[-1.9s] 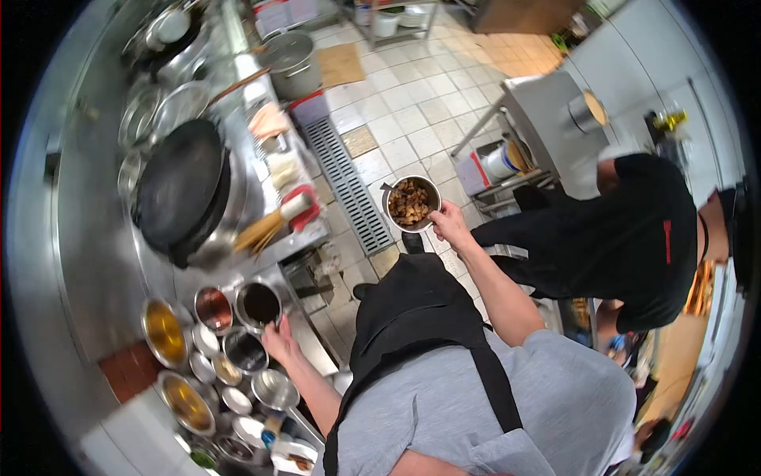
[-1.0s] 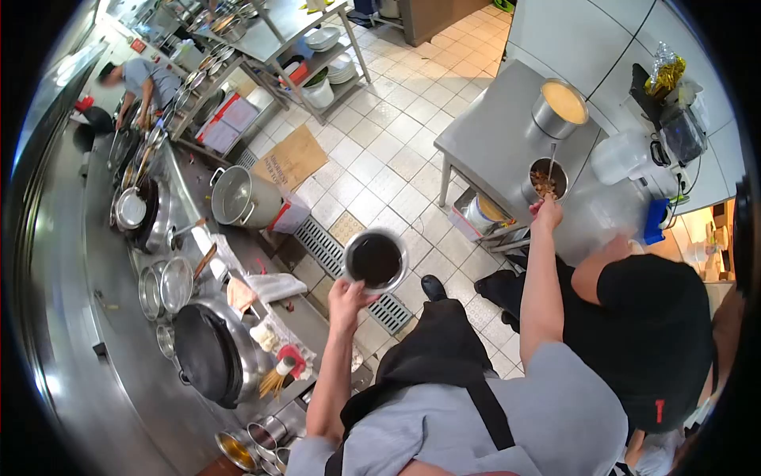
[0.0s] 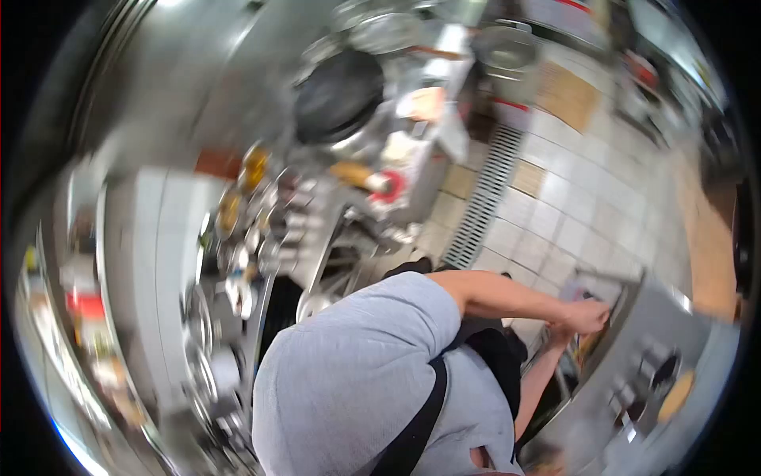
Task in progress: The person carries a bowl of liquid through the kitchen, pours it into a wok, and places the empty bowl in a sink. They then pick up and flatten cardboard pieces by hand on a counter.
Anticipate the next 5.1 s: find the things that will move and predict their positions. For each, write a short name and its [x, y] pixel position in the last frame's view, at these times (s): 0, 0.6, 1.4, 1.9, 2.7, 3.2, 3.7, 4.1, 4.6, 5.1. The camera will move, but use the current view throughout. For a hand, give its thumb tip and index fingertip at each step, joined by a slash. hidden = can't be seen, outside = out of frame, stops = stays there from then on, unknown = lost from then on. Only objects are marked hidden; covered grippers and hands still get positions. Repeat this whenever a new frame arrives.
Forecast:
steel pot of red sauce: [294, 187] [294, 187] [297, 169] [497, 183] [635, 361] [636, 372] stops
steel pot for black sauce: [285, 223] [285, 223] [297, 222] [349, 168] [405, 134] [387, 131] [376, 129] [336, 94] [307, 46] hidden
left hand: [599, 328]/[597, 323] [288, 241]/[291, 243] [285, 239]/[283, 243] [318, 184]/[319, 181] [371, 148]/[366, 147] [359, 146]/[354, 148] [344, 141]/[342, 141] [292, 103]/[291, 103] [241, 60]/[249, 62] [306, 135]/[310, 137]
right hand: [559, 310]/[559, 307] [318, 206]/[322, 208] [305, 168]/[314, 168] [505, 211]/[513, 222] [628, 370]/[623, 368] [622, 371]/[613, 365] [546, 262]/[548, 260] [356, 128]/[340, 93] [284, 62]/[282, 48] unknown

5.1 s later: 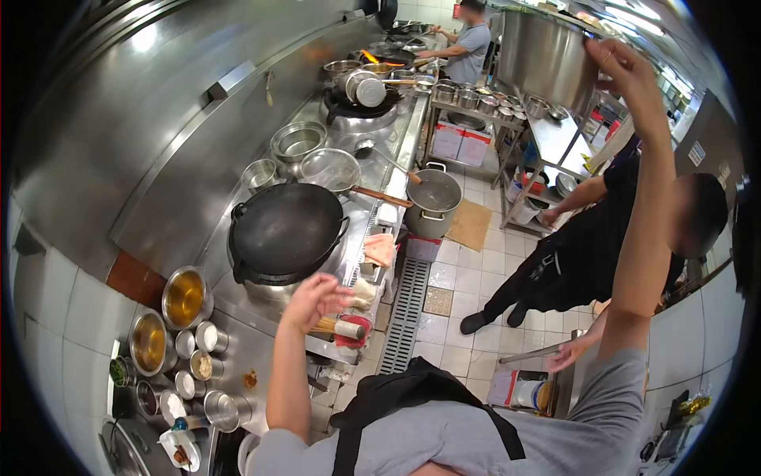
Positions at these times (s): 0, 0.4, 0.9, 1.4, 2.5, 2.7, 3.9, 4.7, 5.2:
steel pot for black sauce: [547, 57] outside outside [478, 106] [302, 255] [384, 186] [629, 183] [603, 132] [592, 110]
left hand: [333, 280]/[335, 282] [322, 331]/[323, 332] [311, 334]/[312, 336] [309, 333]/[311, 335] [285, 270]/[280, 272] [372, 198]/[368, 199] [622, 178]/[620, 176] [600, 131]/[599, 130] [590, 108]/[588, 108]
right hand: [591, 48]/[586, 54] outside outside [522, 115]/[521, 104] [469, 259]/[462, 259] [548, 265]/[546, 266] [602, 278]/[601, 278] [656, 212]/[652, 215] [635, 174]/[633, 177]

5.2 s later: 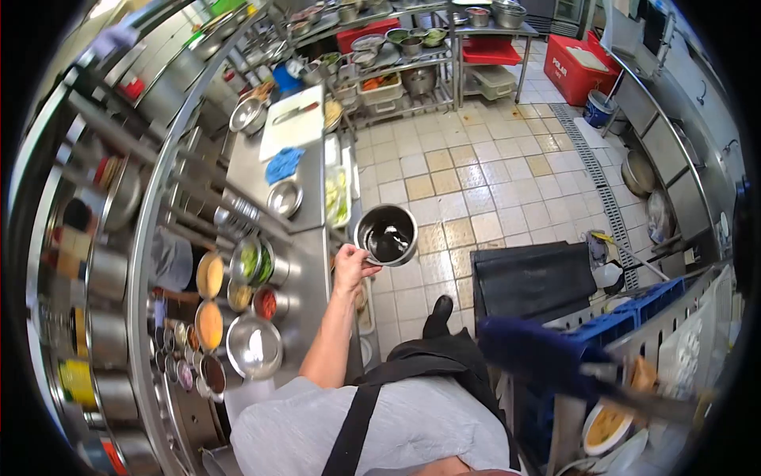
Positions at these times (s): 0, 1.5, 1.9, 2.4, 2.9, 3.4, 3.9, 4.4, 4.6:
steel pot for black sauce: [386, 236] [547, 24] [551, 15] [535, 2] outside outside outside outside outside
left hand: [365, 249]/[361, 249] [539, 20]/[537, 19] [545, 13]/[543, 12] [532, 2]/[530, 2] outside outside outside outside outside
right hand: [575, 364]/[570, 361] [613, 100]/[612, 102] [598, 86]/[597, 87] [584, 40]/[583, 42] [547, 14]/[546, 15] outside outside outside outside

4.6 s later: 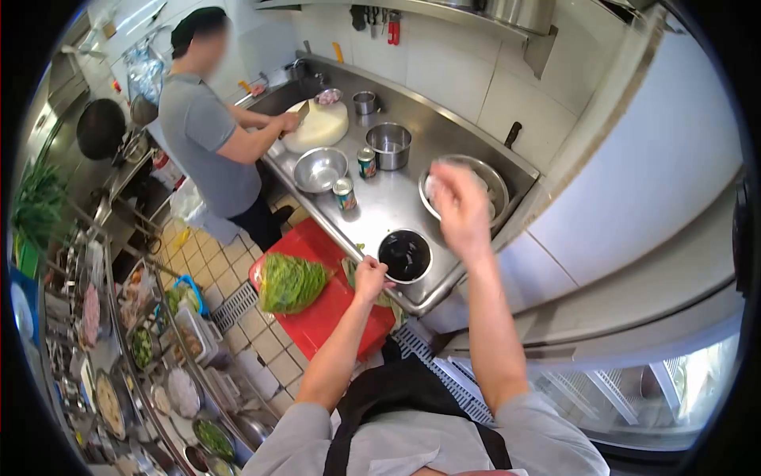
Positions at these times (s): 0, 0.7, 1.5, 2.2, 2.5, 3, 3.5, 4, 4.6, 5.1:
left hand: [385, 266]/[380, 268] [376, 116]/[363, 115] outside outside outside outside [336, 317]/[335, 313] [232, 405]/[233, 405] [195, 308]/[197, 309] [175, 295]/[175, 296]
right hand: [443, 191]/[439, 179] outside [449, 3]/[455, 4] [448, 3]/[454, 5] outside [494, 2]/outside [429, 80]/[429, 70] [348, 288]/[346, 281] [226, 305]/[219, 300] [144, 217]/[141, 216]

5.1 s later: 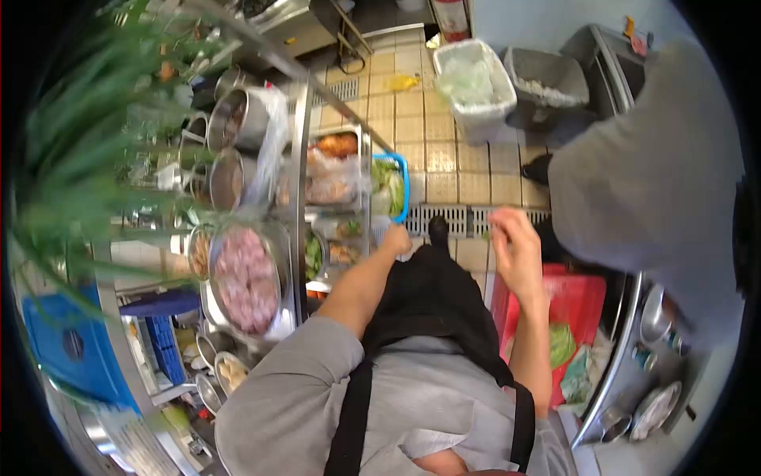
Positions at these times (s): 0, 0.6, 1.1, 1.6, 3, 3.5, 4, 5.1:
wide shiny steel pot: hidden outside outside outside [494, 118] [512, 291] [527, 369] [629, 411]
left hand: [405, 243]/[401, 236] [400, 36]/[397, 38] outside outside [434, 17]/[434, 19] [514, 143]/[523, 149] [528, 347]/[537, 356] [629, 411]/[629, 407]
right hand: [502, 230]/[497, 219] [500, 75]/[498, 70] outside outside [494, 132]/[504, 142] [486, 298]/[484, 305] [496, 379]/[491, 379] [610, 435]/[605, 438]

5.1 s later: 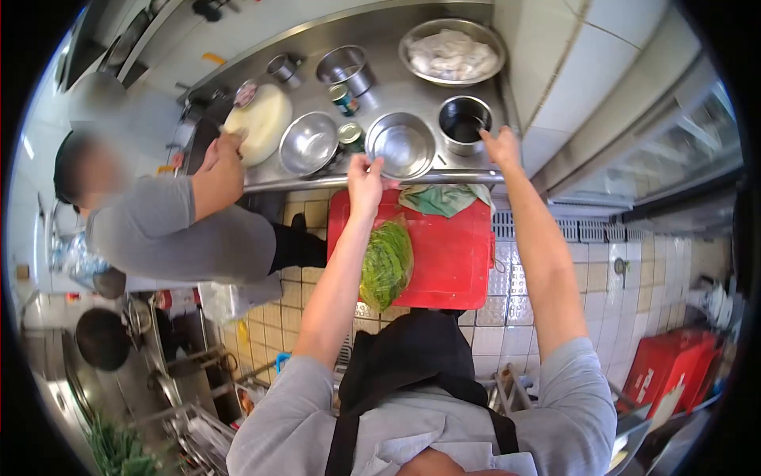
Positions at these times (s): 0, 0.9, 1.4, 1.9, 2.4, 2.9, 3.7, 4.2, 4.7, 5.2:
steel pot for black sauce: [465, 123] [452, 104] [450, 103] [446, 102] [440, 80] [428, 67] [441, 71] [586, 182] [672, 387] hidden
wide shiny steel pot: [400, 146] [413, 128] [425, 129] [425, 130] [426, 126] [420, 117] [417, 115] [430, 101] [695, 215] hidden
left hand: [380, 160]/[376, 163] [393, 132]/[386, 135] [408, 133]/[402, 134] [409, 135]/[401, 136] [405, 132]/[400, 135] [400, 121]/[393, 124] [396, 121]/[391, 121] [399, 98]/[392, 95] [711, 197]/[707, 194] unknown
right hand: [485, 134]/[501, 134] [489, 87]/[494, 87] [468, 80]/[467, 77] [447, 79]/[445, 77] [410, 83]/[405, 81] [383, 81]/[379, 80] [400, 65]/[400, 62] [598, 191]/[601, 179] [643, 376]/[649, 372] [670, 414]/[673, 413]

